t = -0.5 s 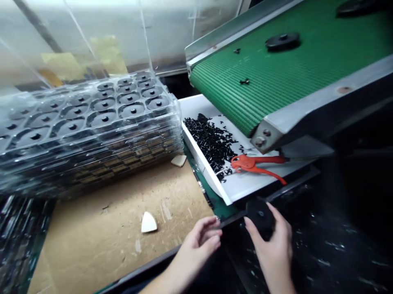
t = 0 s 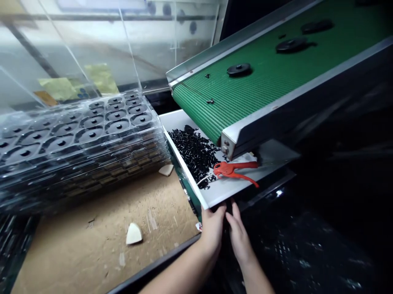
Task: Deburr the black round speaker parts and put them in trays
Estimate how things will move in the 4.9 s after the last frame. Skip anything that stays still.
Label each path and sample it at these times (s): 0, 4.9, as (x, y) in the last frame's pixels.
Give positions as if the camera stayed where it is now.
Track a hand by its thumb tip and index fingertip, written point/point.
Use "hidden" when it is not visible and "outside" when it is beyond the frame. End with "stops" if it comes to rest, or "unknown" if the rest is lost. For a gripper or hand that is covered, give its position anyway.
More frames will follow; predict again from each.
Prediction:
black round speaker part: (227, 216) (153, 215)
left hand: (225, 203)/(218, 192) outside/(90, 274)
right hand: (227, 208)/(228, 198) (157, 221)/(164, 207)

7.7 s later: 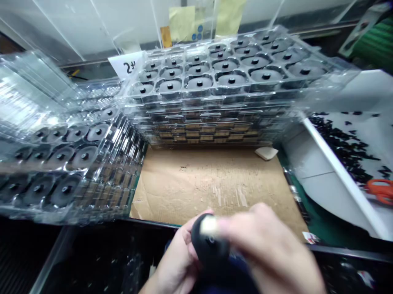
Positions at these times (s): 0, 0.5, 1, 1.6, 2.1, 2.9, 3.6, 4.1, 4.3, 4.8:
white triangular sponge pad: (209, 225) (201, 224) (192, 223) (181, 231) (219, 252) (254, 226) (179, 253) (225, 242) (242, 238) (206, 257)
black round speaker part: (210, 240) (208, 246) (205, 253) (197, 223) (199, 241) (209, 254) (203, 247) (199, 243) (205, 242) (200, 239)
right hand: (229, 232)/(210, 221) (209, 243)/(189, 240) (211, 225)/(192, 229) (215, 247)/(196, 230) (227, 251)/(204, 244) (255, 235)/(240, 216) (222, 262)/(195, 251) unknown

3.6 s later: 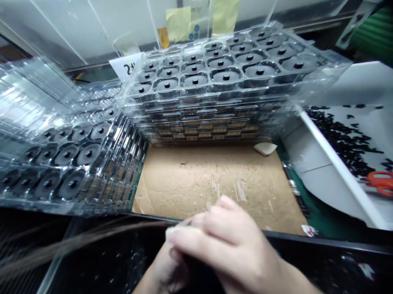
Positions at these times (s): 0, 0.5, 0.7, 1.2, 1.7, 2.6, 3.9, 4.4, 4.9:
white triangular sponge pad: (173, 234) (215, 226) (232, 223) (199, 241) (237, 213) (222, 216) (224, 223) (209, 226) (182, 217)
black round speaker part: (197, 232) (193, 228) (199, 228) (195, 226) (195, 220) (190, 211) (200, 237) (201, 241) (201, 246)
left hand: (188, 243)/(207, 214) (177, 248)/(192, 200) (184, 245)/(195, 201) (187, 233)/(194, 202) (186, 232)/(192, 197) (177, 215)/(186, 194) (184, 244)/(204, 210) unknown

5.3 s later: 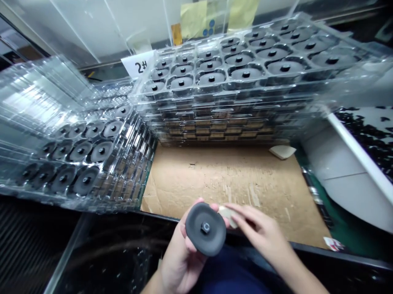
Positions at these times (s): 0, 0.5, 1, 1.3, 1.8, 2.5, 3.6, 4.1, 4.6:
white triangular sponge pad: (228, 215) (202, 215) (196, 219) (232, 253) (217, 241) (274, 246) (231, 215) (220, 232) (187, 281)
black round speaker part: (206, 229) (211, 240) (211, 246) (203, 244) (214, 257) (211, 239) (205, 248) hidden hidden
left hand: (195, 242)/(198, 205) (208, 245)/(207, 209) (207, 250)/(210, 214) (190, 250)/(200, 213) (218, 254)/(226, 230) (205, 263)/(205, 210) (208, 264)/(205, 216) unknown
right hand: (235, 216)/(225, 208) (217, 232)/(201, 216) (227, 224)/(203, 220) (231, 236)/(221, 231) (230, 238)/(205, 242) (270, 245)/(256, 223) (235, 213)/(226, 205) (233, 289)/(201, 266) (222, 262)/(194, 250)

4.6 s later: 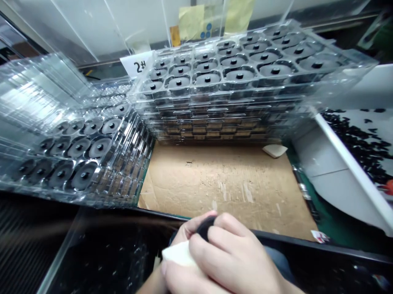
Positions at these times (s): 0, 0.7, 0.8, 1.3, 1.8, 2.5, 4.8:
white triangular sponge pad: (181, 256) (188, 213) (193, 233) (233, 212) (220, 193) stops
black round speaker part: hidden (201, 211) (194, 215) (198, 220) (199, 219) (205, 231) (81, 103)
right hand: (212, 240)/(188, 234) (215, 221)/(199, 203) (203, 227)/(185, 219) (238, 209)/(224, 202) (226, 198)/(218, 189) (215, 239)/(205, 216) unknown

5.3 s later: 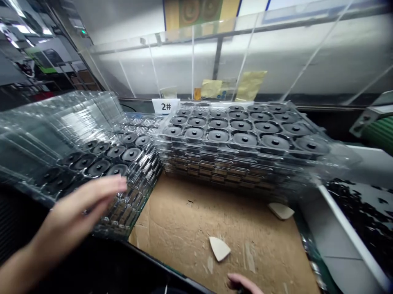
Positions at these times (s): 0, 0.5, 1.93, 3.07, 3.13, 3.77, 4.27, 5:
white triangular sponge pad: (219, 248) (219, 248) (187, 287) (203, 252) (204, 250) (219, 266) (182, 261) outside
black round speaker part: hidden outside (190, 279) hidden hidden (189, 269) (183, 291) outside
left hand: (111, 199)/(123, 185) outside (191, 290)/(194, 255) unknown

